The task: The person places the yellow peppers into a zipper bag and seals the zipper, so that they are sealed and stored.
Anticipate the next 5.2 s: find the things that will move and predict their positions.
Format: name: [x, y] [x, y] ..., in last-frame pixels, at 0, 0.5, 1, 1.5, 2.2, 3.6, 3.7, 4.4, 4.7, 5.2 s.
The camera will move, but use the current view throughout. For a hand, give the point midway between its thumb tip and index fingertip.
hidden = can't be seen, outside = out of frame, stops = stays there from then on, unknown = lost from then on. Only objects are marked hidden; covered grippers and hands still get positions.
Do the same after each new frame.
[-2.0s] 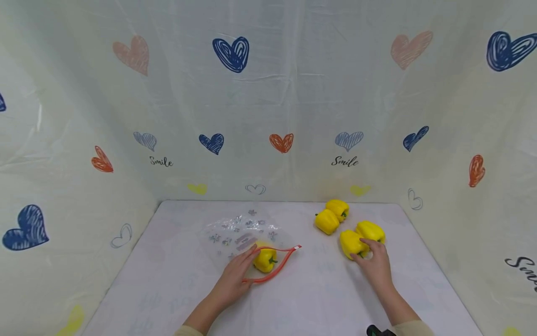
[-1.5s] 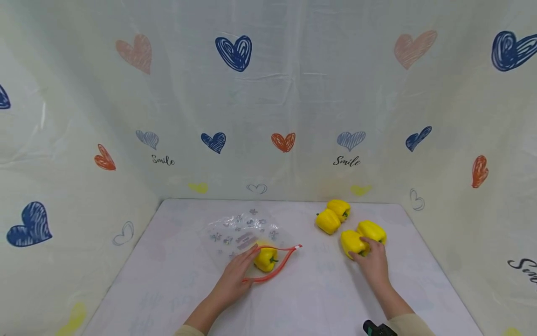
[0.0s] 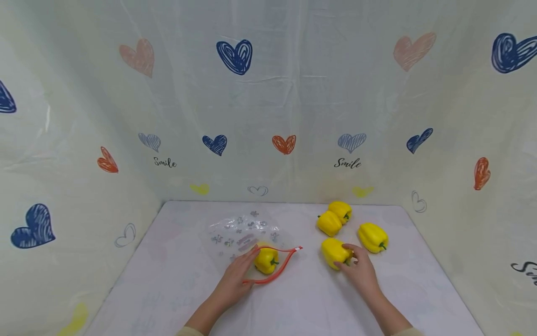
yellow bell pepper: [267, 259] [267, 259] [267, 259] [267, 259] [267, 259] [262, 254] [262, 254] [259, 247] [258, 246] [256, 243]
yellow bell pepper: [336, 253] [322, 259] [315, 264] [306, 273] [292, 278] [280, 274] [280, 273] [274, 269] [272, 267] [273, 264]
right hand: [339, 256] [326, 260] [317, 266] [308, 274] [293, 279] [281, 274] [281, 273] [276, 269] [274, 267] [273, 264]

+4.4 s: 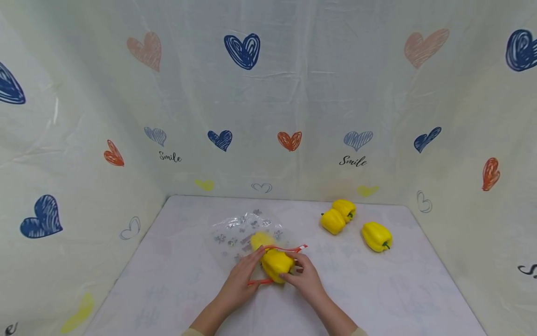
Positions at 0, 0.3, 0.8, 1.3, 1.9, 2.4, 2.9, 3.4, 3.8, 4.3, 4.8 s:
right hand: [279, 265] [277, 264] [276, 260] [275, 259] [276, 260] [293, 258] [317, 252] [352, 241] [369, 237] [382, 236] [381, 238]

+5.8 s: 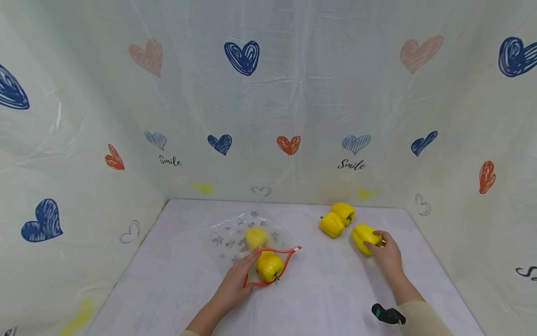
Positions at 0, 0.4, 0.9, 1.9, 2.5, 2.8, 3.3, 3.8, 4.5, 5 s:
yellow bell pepper: [256, 238] [256, 238] [256, 238] [256, 238] [256, 238] [256, 238] [256, 238] [256, 238] [255, 234] [252, 228]
yellow bell pepper: [269, 266] [269, 266] [269, 266] [269, 266] [269, 266] [269, 266] [269, 266] [268, 265] [266, 258] [263, 251]
yellow bell pepper: [366, 240] [353, 244] [340, 252] [318, 274] [303, 287] [299, 293] [291, 296] [287, 293] [284, 279] [280, 272]
right hand: [371, 240] [358, 245] [345, 253] [322, 270] [308, 284] [304, 289] [295, 292] [290, 291] [287, 278] [283, 270]

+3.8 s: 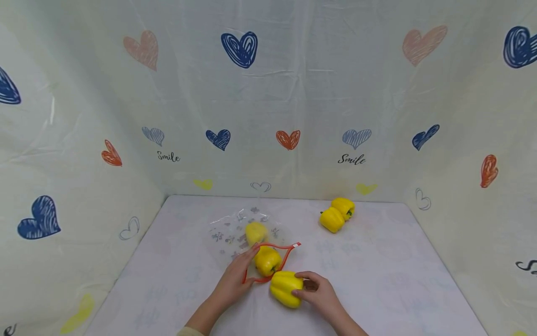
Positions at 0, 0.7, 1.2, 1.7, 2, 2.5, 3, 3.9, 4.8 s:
yellow bell pepper: [256, 233] [254, 230] [251, 224] [250, 220] [248, 218] [246, 216] [245, 215] stops
yellow bell pepper: [268, 260] [266, 254] [262, 247] [260, 240] [259, 238] [257, 235] [256, 233] [252, 231] [250, 230]
yellow bell pepper: [287, 288] [284, 275] [280, 268] [277, 261] [276, 258] [274, 255] [273, 252] [269, 250] [264, 254]
right hand: [290, 287] [287, 273] [283, 266] [279, 258] [277, 255] [273, 253] [272, 251] [269, 251] [273, 255]

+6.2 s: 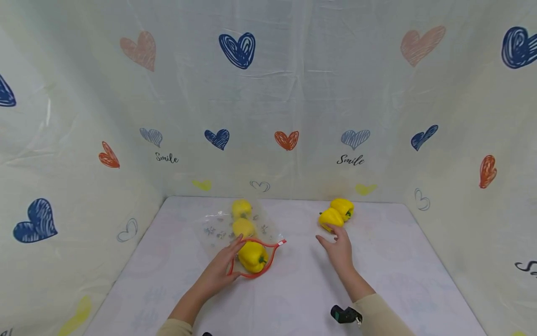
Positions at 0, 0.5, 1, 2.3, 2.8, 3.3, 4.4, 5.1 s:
yellow bell pepper: [331, 219] [331, 220] [331, 219] [329, 219] [330, 219] [327, 226] [312, 240] [304, 253]
right hand: [320, 232] [331, 225] [333, 224] [331, 224] [331, 224] [330, 229] [315, 246] [306, 261]

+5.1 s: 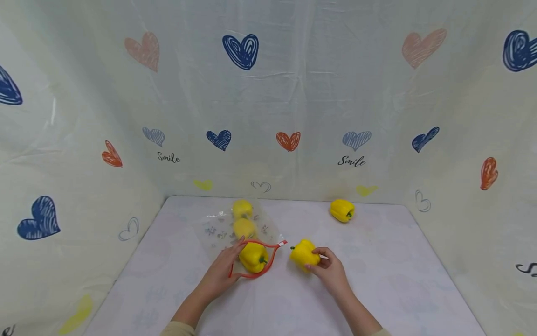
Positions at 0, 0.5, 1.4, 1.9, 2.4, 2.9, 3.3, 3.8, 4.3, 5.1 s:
yellow bell pepper: [253, 257] [253, 257] [253, 257] [247, 260] [242, 258] [238, 257] [237, 255] [239, 256] [244, 255] [249, 256]
yellow bell pepper: [305, 253] [292, 264] [274, 271] [267, 267] [264, 263] [261, 262] [260, 258] [265, 259] [270, 257] [274, 254]
right hand: [307, 261] [294, 272] [275, 278] [268, 274] [264, 271] [260, 269] [259, 264] [263, 263] [268, 263] [273, 260]

